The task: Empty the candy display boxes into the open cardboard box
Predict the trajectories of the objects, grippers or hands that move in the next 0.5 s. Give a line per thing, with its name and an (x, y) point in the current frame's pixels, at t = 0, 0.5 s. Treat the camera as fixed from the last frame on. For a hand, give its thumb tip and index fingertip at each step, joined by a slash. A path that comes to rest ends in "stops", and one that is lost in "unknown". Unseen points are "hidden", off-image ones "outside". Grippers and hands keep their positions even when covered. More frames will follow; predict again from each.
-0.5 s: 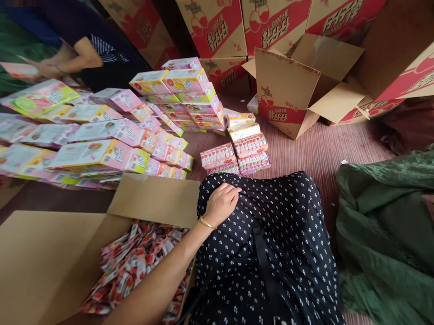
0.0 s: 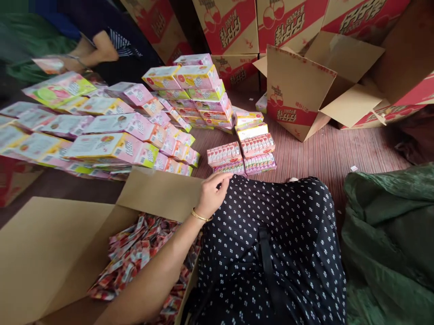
left hand: (228, 177)/(234, 175) (222, 162)/(223, 148)

